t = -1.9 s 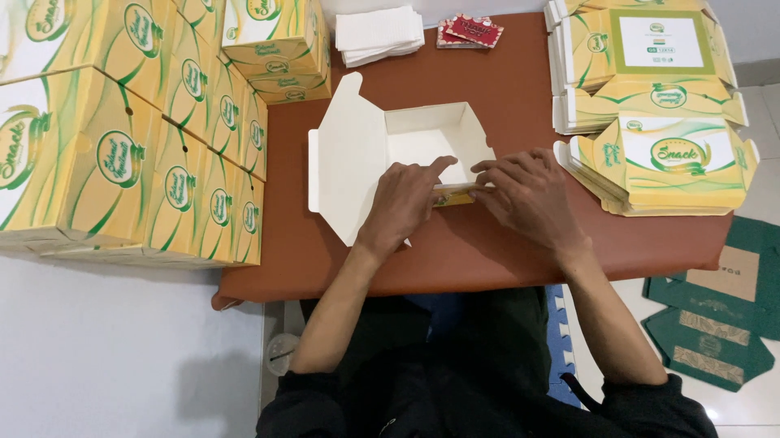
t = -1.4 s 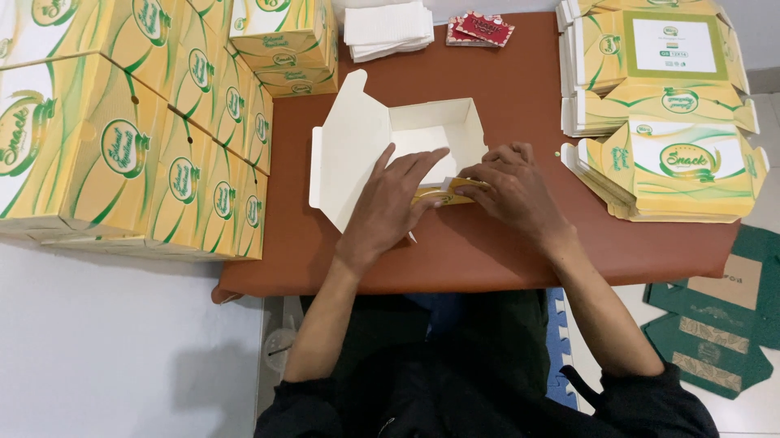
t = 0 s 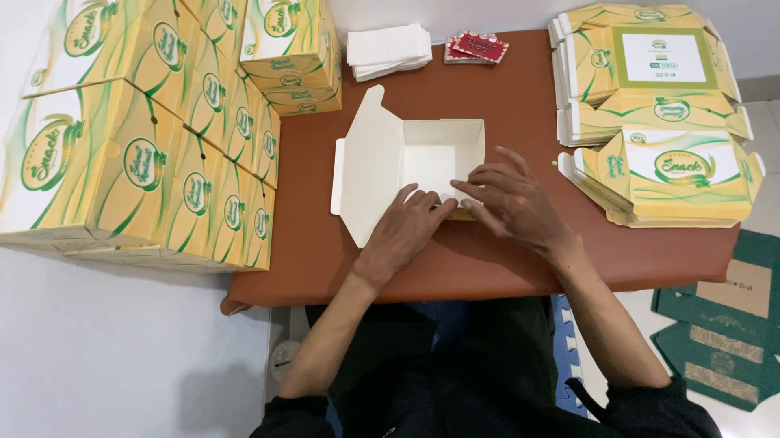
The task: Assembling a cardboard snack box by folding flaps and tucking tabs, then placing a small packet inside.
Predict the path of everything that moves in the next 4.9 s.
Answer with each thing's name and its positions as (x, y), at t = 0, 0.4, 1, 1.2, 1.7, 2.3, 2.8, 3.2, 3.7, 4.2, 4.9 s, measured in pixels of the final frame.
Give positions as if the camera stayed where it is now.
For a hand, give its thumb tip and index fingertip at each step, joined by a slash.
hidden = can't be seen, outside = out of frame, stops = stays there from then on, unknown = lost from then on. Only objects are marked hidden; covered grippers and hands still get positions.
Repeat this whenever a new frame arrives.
yellow cardboard snack box: (424, 168) (442, 179) (447, 174) stops
small red packet: (481, 46) (481, 46) (481, 46) (474, 50) (476, 30) (445, 185) stops
white paper napkin: (386, 45) (386, 45) (386, 45) (386, 45) (386, 45) (386, 45) (386, 45) (374, 56) (376, 57) (381, 54) (388, 48)
left hand: (426, 218)/(451, 208) (404, 221)/(432, 220) (353, 91)/(372, 77) (353, 108)/(365, 92) (350, 103)/(360, 91) (348, 109)/(355, 96) (354, 120)/(359, 102) stops
right hand: (459, 201)/(454, 187) (502, 176)/(503, 171) (506, 86)/(507, 47) (490, 79)/(490, 41) (493, 44)/(494, 31) (461, 137)/(456, 111) (395, 76)/(382, 47) (392, 73)/(383, 57) (391, 61)/(386, 56) (405, 63)/(393, 30) (412, 45)/(399, 21)

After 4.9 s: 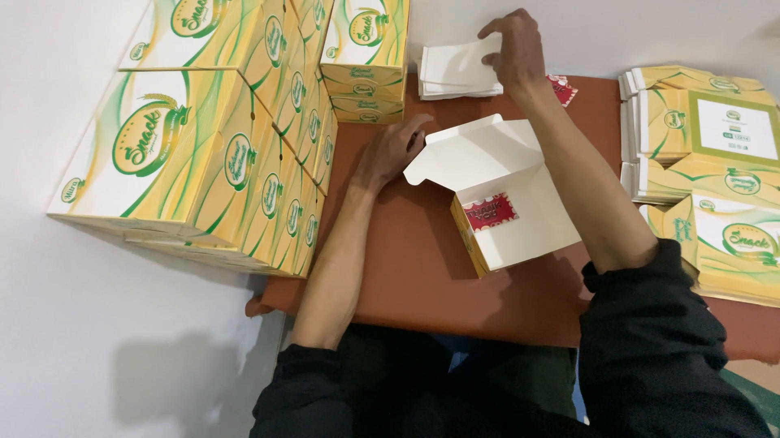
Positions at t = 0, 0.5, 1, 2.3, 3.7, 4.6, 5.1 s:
yellow cardboard snack box: (502, 201) (502, 201) (514, 185) (512, 206) (499, 164) (503, 161) (505, 163)
white paper napkin: (463, 62) (505, 153) (564, 179) (573, 166) stops
left hand: (419, 136)/(429, 119) (418, 132)/(427, 115) (420, 131)/(434, 115) (440, 151)/(446, 113) (462, 133)/(477, 99) (462, 157)/(480, 129) (469, 163)/(484, 131)
right hand: (488, 63)/(481, 37) (537, 141)/(529, 127) (540, 170)/(535, 151) (558, 156)/(556, 133) (568, 148)/(580, 103) (580, 139)/(592, 100) (565, 160)/(565, 126)

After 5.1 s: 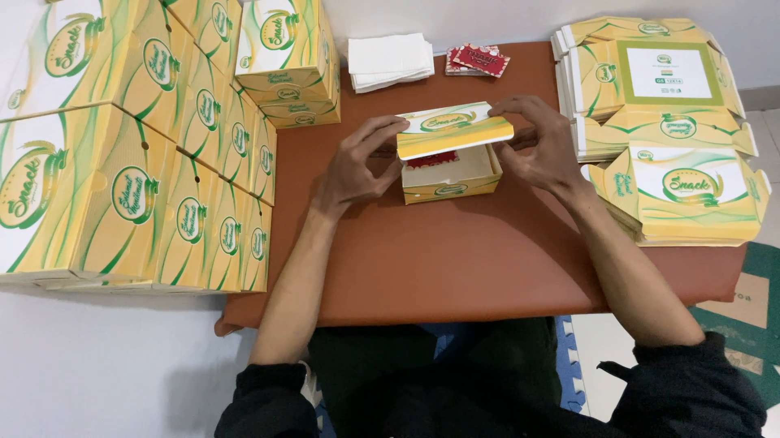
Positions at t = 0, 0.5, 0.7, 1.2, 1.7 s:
left hand: (405, 160)/(410, 126) (413, 185)/(424, 143) (410, 175)/(424, 156) (420, 193)/(430, 161) (421, 188)/(433, 161)
right hand: (499, 142)/(492, 108) (476, 170)/(457, 143) (467, 174)/(449, 154) (455, 197)/(442, 162) (447, 182)/(432, 167)

